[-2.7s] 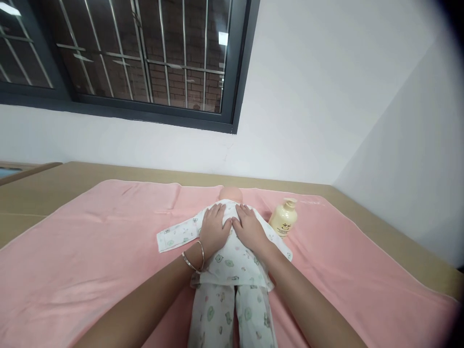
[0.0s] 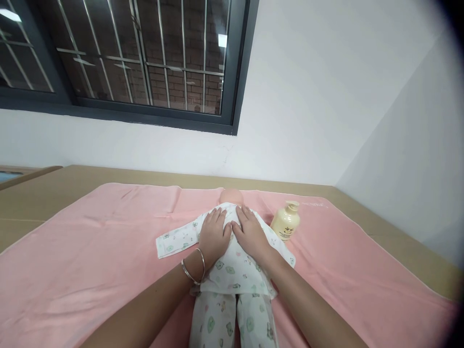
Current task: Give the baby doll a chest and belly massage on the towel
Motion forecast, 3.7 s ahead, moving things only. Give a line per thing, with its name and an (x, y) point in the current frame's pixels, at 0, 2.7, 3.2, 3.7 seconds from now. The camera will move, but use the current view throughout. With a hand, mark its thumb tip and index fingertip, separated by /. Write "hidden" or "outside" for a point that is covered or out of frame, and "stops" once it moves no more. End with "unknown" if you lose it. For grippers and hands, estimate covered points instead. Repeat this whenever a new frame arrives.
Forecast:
left hand: (227, 223)/(227, 211) (224, 225)/(226, 214) (225, 225)/(224, 213) (263, 196)/(277, 196)

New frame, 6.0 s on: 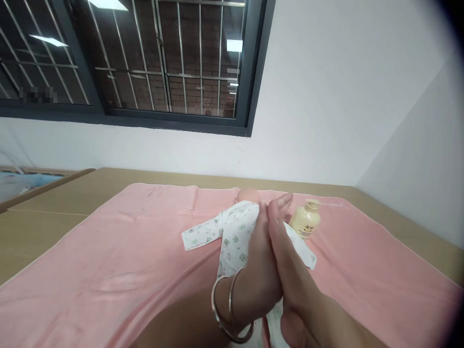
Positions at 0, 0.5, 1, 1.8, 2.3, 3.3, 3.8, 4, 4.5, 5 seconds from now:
baby doll in white patterned pajamas: (243, 254) (243, 254) (243, 254) (251, 258) stops
right hand: (283, 259)/(296, 207) (261, 315)/(272, 235) (257, 241)/(260, 199) (247, 225)/(242, 210) (248, 225)/(244, 211) (256, 215)/(257, 208) (255, 216)/(254, 206) (255, 216)/(256, 214) (255, 215)/(254, 206) (256, 216)/(258, 208)

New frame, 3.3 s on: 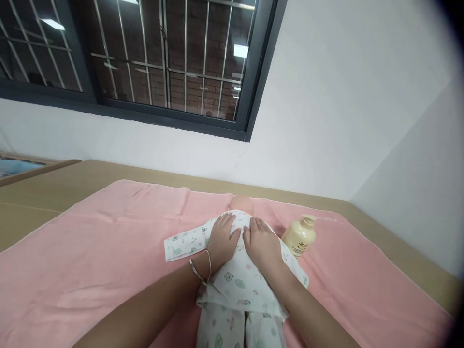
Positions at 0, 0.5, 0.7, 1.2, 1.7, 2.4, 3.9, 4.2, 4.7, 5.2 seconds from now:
left hand: (237, 228)/(238, 217) (238, 227)/(243, 220) (240, 229)/(244, 231) (239, 228)/(243, 218) (239, 228)/(242, 224) (240, 230)/(241, 223) (238, 228)/(239, 217) stops

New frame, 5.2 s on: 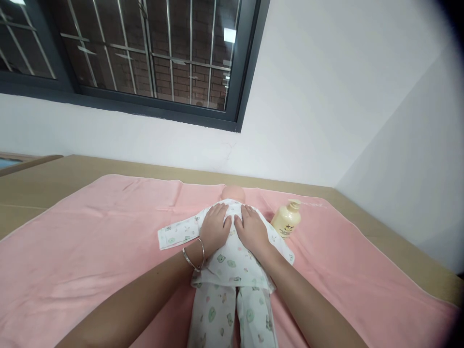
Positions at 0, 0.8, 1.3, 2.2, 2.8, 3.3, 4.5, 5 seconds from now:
left hand: (228, 216)/(231, 206) (231, 218)/(234, 219) (231, 218)/(232, 208) (232, 219)/(234, 220) (232, 220)/(235, 215) (230, 219)/(232, 207) (231, 220)/(232, 212) (230, 219)/(230, 212)
right hand: (238, 216)/(241, 205) (236, 217)/(236, 207) (236, 218)/(237, 205) (239, 220)/(236, 216) (238, 220)/(236, 207) (239, 219)/(237, 206) (239, 221)/(233, 207) (239, 220)/(236, 210)

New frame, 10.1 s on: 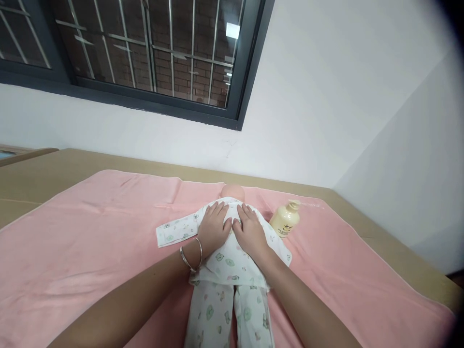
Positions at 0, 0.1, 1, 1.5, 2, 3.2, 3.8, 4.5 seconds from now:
right hand: (237, 219)/(238, 206) (237, 219)/(238, 206) (237, 218)/(236, 205) (237, 219)/(236, 207) (237, 218)/(235, 207) (237, 218)/(236, 205) (236, 217)/(235, 203) (232, 222)/(229, 207)

